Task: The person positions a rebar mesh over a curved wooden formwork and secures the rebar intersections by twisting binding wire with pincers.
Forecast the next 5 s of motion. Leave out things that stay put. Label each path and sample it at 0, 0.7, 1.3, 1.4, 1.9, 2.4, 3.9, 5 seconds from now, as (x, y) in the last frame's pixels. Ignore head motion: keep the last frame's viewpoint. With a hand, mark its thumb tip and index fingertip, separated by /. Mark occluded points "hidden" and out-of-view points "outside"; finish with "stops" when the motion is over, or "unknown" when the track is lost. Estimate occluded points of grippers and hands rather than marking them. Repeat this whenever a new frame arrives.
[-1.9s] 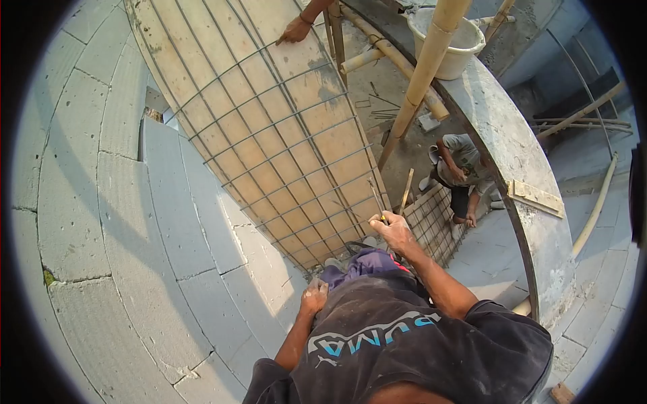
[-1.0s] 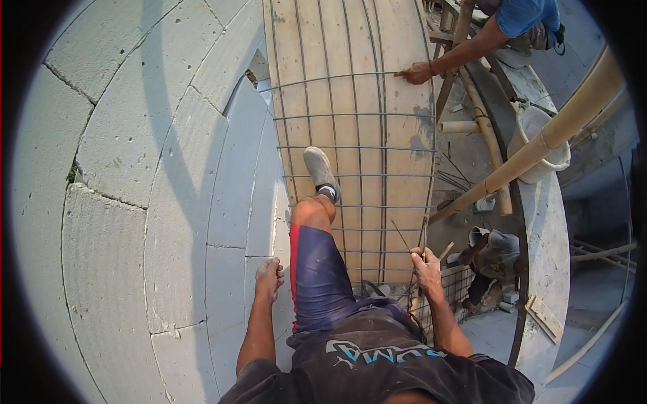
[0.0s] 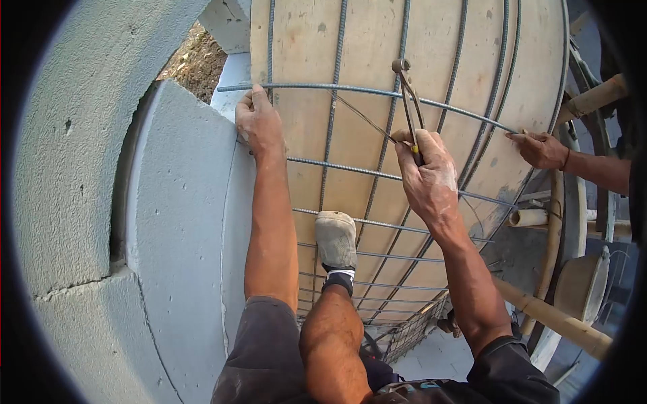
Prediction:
steel pincers with yellow bands: (410, 111) (313, 43) (318, 48) (312, 47) (277, 57) (268, 53) stops
thin binding wire: (372, 123) (418, 79) (417, 77) (414, 74) (381, 53) (371, 59) (374, 69) (380, 70)
left hand: (255, 89)/(258, 96) (258, 83)/(269, 89) (258, 85)/(269, 90) (259, 85)/(270, 89) (263, 106)/(253, 96) (263, 110)/(256, 107) (266, 119)/(259, 124) (264, 117)/(258, 115)
right hand: (401, 147)/(402, 139) (347, 68)/(346, 66) (347, 68)/(345, 64) (344, 68)/(341, 64) (316, 68)/(308, 66) (298, 68)/(299, 64) (298, 76)/(295, 73) (298, 76)/(297, 72)

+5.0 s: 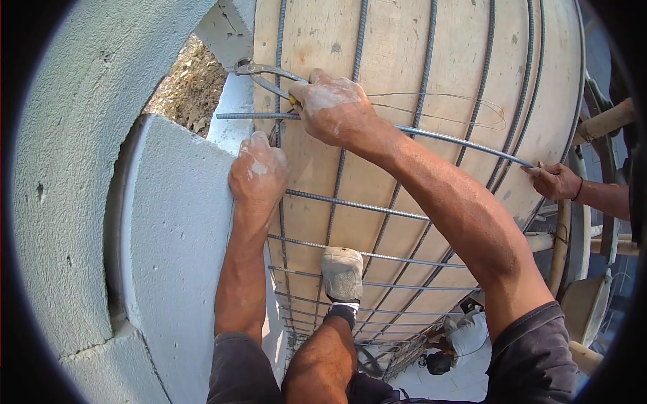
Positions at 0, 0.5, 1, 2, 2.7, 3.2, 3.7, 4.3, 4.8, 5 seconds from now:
steel pincers with yellow bands: (273, 80) (274, 66) (307, 123) (344, 217) (305, 163) (298, 170) (293, 188) (297, 166) (298, 193) (299, 192)
thin binding wire: (399, 101) (383, 117) (285, 143) (280, 134) (290, 236) (289, 231) (317, 246) hidden hidden hidden
left hand: (269, 149)/(262, 146) (258, 138)/(272, 135) (266, 131)/(278, 126) (285, 130)/(272, 133) (287, 151)/(278, 135) (280, 158)/(278, 147) (308, 152)/(312, 170) (306, 161)/(298, 159) (304, 153)/(303, 165) (305, 154)/(305, 166)
right hand: (308, 105)/(306, 99) (289, 103)/(297, 101) (297, 155)/(292, 144) (348, 252)/(345, 236) (323, 201)/(319, 177) (301, 200)/(310, 200) (306, 191)/(287, 215) (300, 224)/(316, 206) (296, 217)/(284, 236) (297, 219)/(296, 229)

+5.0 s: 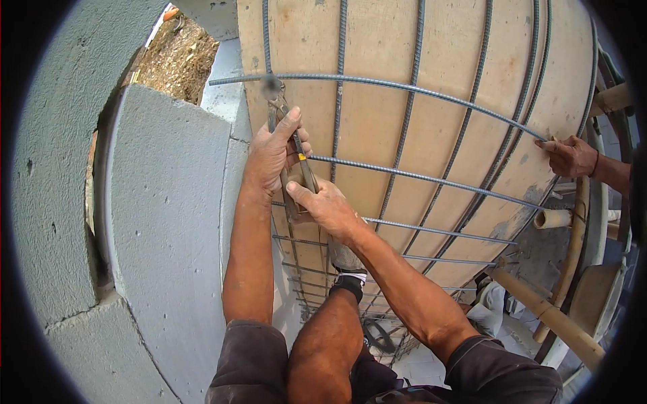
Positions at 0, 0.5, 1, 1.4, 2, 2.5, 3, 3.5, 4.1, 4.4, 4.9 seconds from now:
steel pincers with yellow bands: (291, 151) (291, 145) (292, 146) (291, 144) (295, 143) (297, 143) (295, 148) (295, 155) (283, 136) (266, 120) (274, 123)
thin binding wire: hidden (344, 227) (339, 224) (335, 219) (339, 221) (349, 227) (339, 222) (313, 141) (311, 150) (310, 143) (327, 133)
left hand: (294, 110)/(298, 124) (257, 84)/(284, 98) (270, 75)/(280, 88) (270, 75)/(281, 89) (268, 84)/(281, 91) (267, 98)/(284, 97) (281, 106)/(296, 107) (272, 138)/(282, 145) (284, 87)/(262, 98) (279, 80)/(261, 89) (272, 78)/(262, 85)
right hand: (290, 180)/(292, 192) (318, 169)/(292, 164) (317, 181)/(301, 182) (319, 180)/(308, 185) (313, 172)/(313, 180) (322, 159)/(320, 177) (311, 168)/(309, 183) (330, 167)/(326, 169) (323, 175)/(320, 175) (328, 173)/(324, 174) (351, 159)/(350, 164)

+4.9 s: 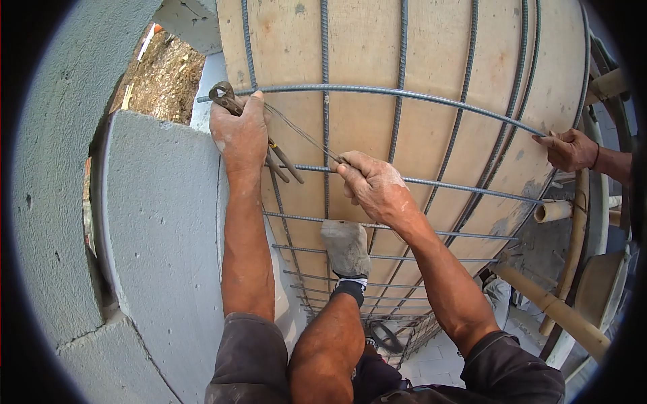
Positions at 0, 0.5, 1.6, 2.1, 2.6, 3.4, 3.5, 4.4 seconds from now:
steel pincers with yellow bands: (263, 137) (267, 141) (267, 153) (272, 155) (276, 159) (280, 152) (281, 154) (264, 166)
thin binding wire: (315, 144) (328, 143) (275, 190) (275, 183) (284, 187) (305, 179) (304, 175) (329, 156)
loose rebar rod: (378, 90) (402, 81) stops
left hand: (257, 93)/(248, 100) (253, 97)/(242, 102) (256, 108)/(249, 111) (255, 107)/(252, 110) (251, 107)/(251, 107) (273, 97)/(264, 99) (278, 101)/(267, 103) (260, 119)/(253, 116)
right hand: (341, 169)/(341, 174) (361, 165)/(355, 160) (296, 234)/(287, 220) (300, 233)/(293, 218) (309, 232)/(303, 218) (326, 217)/(319, 204) (329, 218)/(324, 205) (381, 191)/(365, 182)

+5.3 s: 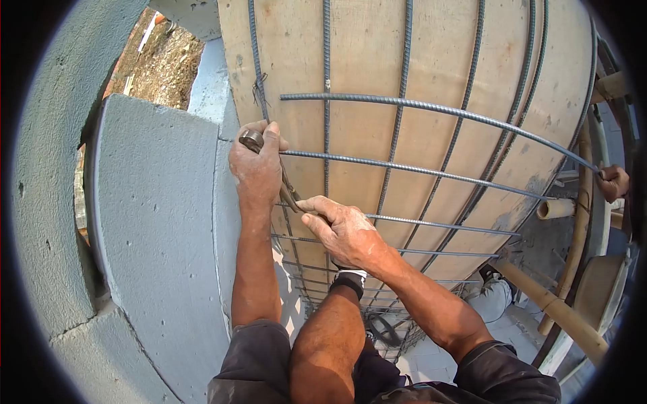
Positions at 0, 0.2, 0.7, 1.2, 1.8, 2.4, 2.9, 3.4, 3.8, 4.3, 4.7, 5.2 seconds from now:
steel pincers with yellow bands: (273, 174) (269, 186) (268, 189) (289, 190) (276, 195) (271, 155) (271, 153) (275, 158) (264, 165) (268, 157) (267, 161) (265, 155)
thin binding wire: (288, 182) (257, 91) (257, 95) (257, 94) (285, 105) (288, 103) (282, 108) (287, 101) (296, 109) (301, 113) (299, 112) (301, 121)
left hand: (275, 127)/(272, 127) (261, 129)/(262, 133) (256, 127)/(261, 126) (281, 139)/(278, 134) (266, 135)/(263, 134) (255, 92)/(258, 99) (252, 96)/(252, 102) (258, 100)/(256, 105) (263, 108)/(227, 83) (276, 107)/(233, 72) (268, 101)/(227, 64) (276, 93)/(238, 59)
right hand: (307, 219)/(305, 207) (307, 185)/(309, 175) (263, 98)/(256, 110) (249, 118)/(261, 113) (297, 116)/(299, 112) (302, 112)/(299, 115) (300, 121)/(288, 125) (305, 113)/(292, 115) (313, 122)/(300, 125) (315, 129)/(304, 133) (313, 129)/(303, 135) (314, 136)/(301, 143)

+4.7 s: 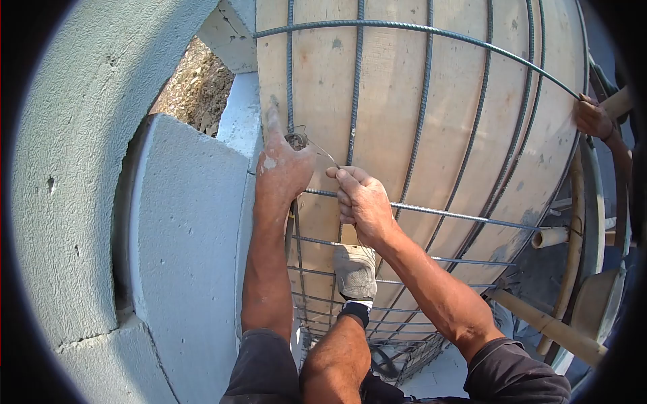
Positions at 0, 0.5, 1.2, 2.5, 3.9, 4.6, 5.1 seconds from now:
steel pincers with yellow bands: (294, 197) (295, 192) (284, 194) (322, 271) (401, 341) outside outside
thin binding wire: (328, 156) (329, 165) (325, 171) (321, 165) (416, 344) (433, 396) outside
left hand: (299, 143)/(263, 102) (310, 137)/(274, 100) (311, 137)/(297, 130) (330, 232)/(323, 222) (425, 322)/(423, 316) (445, 386)/(448, 378) (424, 403)/(421, 400)
right hand: (340, 173)/(329, 176) (341, 179)/(327, 183) (345, 182)/(332, 184) (338, 179)/(335, 175) (420, 356)/(410, 353) (429, 401)/(419, 398) outside

